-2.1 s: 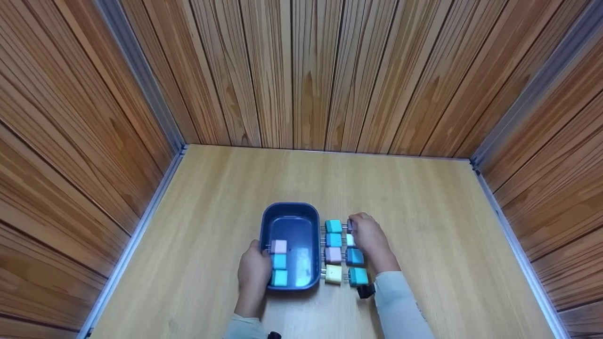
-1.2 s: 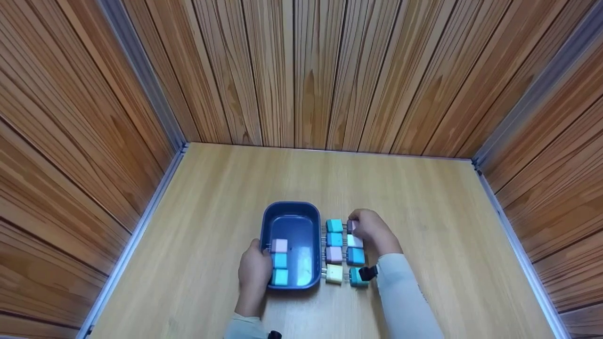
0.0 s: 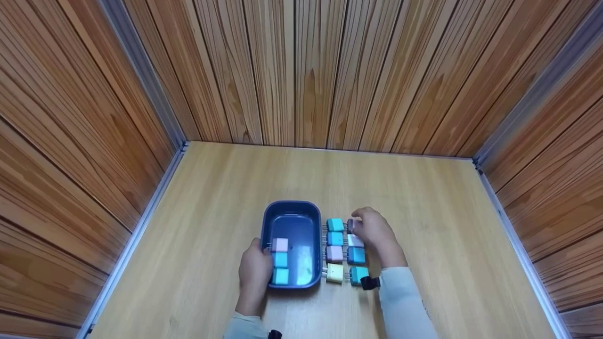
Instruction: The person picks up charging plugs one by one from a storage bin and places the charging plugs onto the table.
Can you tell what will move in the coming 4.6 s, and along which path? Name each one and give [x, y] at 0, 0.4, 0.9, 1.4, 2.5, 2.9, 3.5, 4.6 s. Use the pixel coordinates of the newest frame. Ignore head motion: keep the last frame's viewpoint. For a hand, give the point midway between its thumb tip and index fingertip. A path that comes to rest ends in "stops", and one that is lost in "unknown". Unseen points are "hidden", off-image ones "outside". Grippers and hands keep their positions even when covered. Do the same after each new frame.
right hand: [358, 220] [348, 223] [323, 232] [294, 247] [282, 256] stops

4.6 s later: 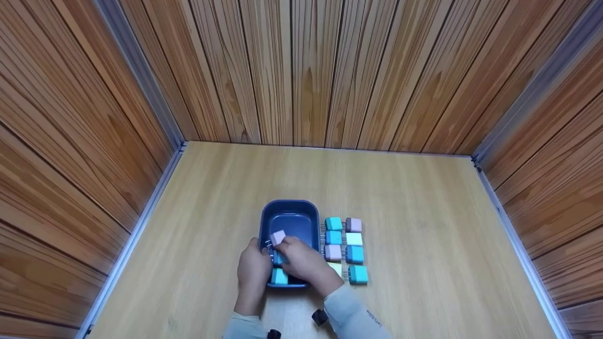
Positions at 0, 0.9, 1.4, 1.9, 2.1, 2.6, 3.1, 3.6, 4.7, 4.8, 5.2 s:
blue charging plug: [277, 258] [283, 250] [295, 245] [303, 249] [305, 250] [317, 252] [337, 254] [357, 258] [380, 270] stops
right hand: [282, 256] [286, 249] [296, 244] [304, 247] [305, 249] [319, 251] [337, 254] [358, 257] [382, 267] stops

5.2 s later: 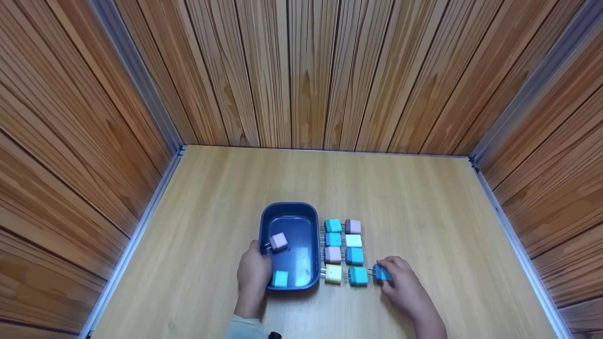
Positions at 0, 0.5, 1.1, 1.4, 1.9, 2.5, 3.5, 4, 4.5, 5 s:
right hand: [384, 271] [383, 273] [382, 273] [384, 268] [359, 259] [298, 266] [278, 272] stops

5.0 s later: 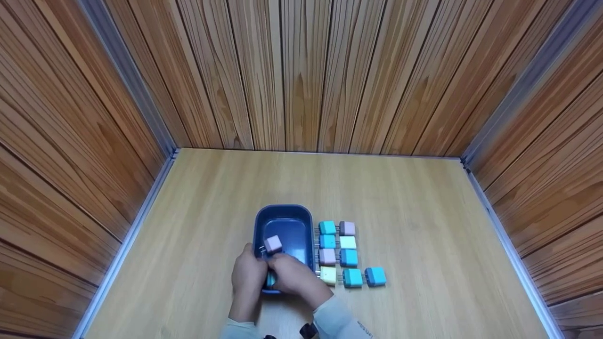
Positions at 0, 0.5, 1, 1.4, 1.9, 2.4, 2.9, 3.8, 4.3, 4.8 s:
teal charging plug: [271, 280] [276, 277] [281, 277] [286, 277] [293, 274] [299, 269] [309, 267] [332, 262] [339, 262] [349, 262]
right hand: [273, 279] [279, 275] [281, 275] [285, 276] [291, 276] [298, 272] [308, 269] [330, 263] [338, 262] [347, 262]

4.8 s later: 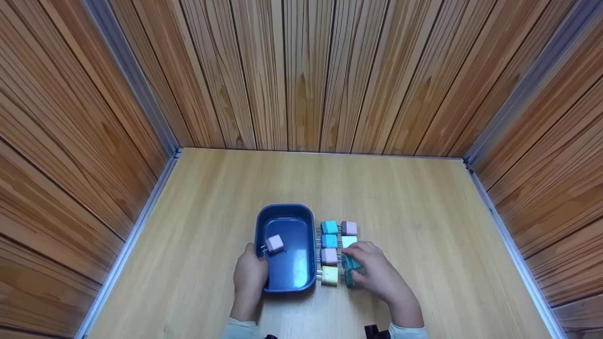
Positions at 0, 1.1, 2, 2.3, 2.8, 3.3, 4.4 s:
teal charging plug: [351, 262] [371, 259] stops
right hand: [349, 261] [371, 257] stops

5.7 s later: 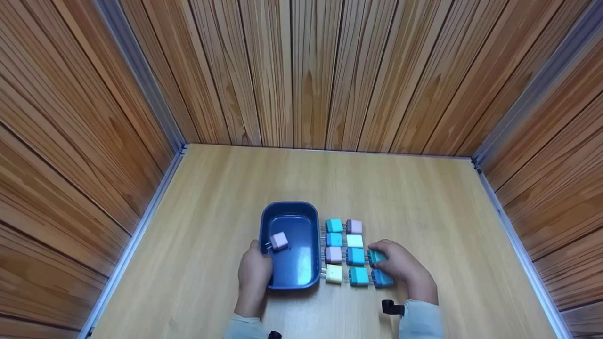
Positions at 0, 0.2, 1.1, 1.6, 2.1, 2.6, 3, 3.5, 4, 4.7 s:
right hand: [376, 255] [376, 253] [366, 234] [348, 233] [322, 240] [300, 243] [290, 242] [284, 241] [280, 241] [280, 244]

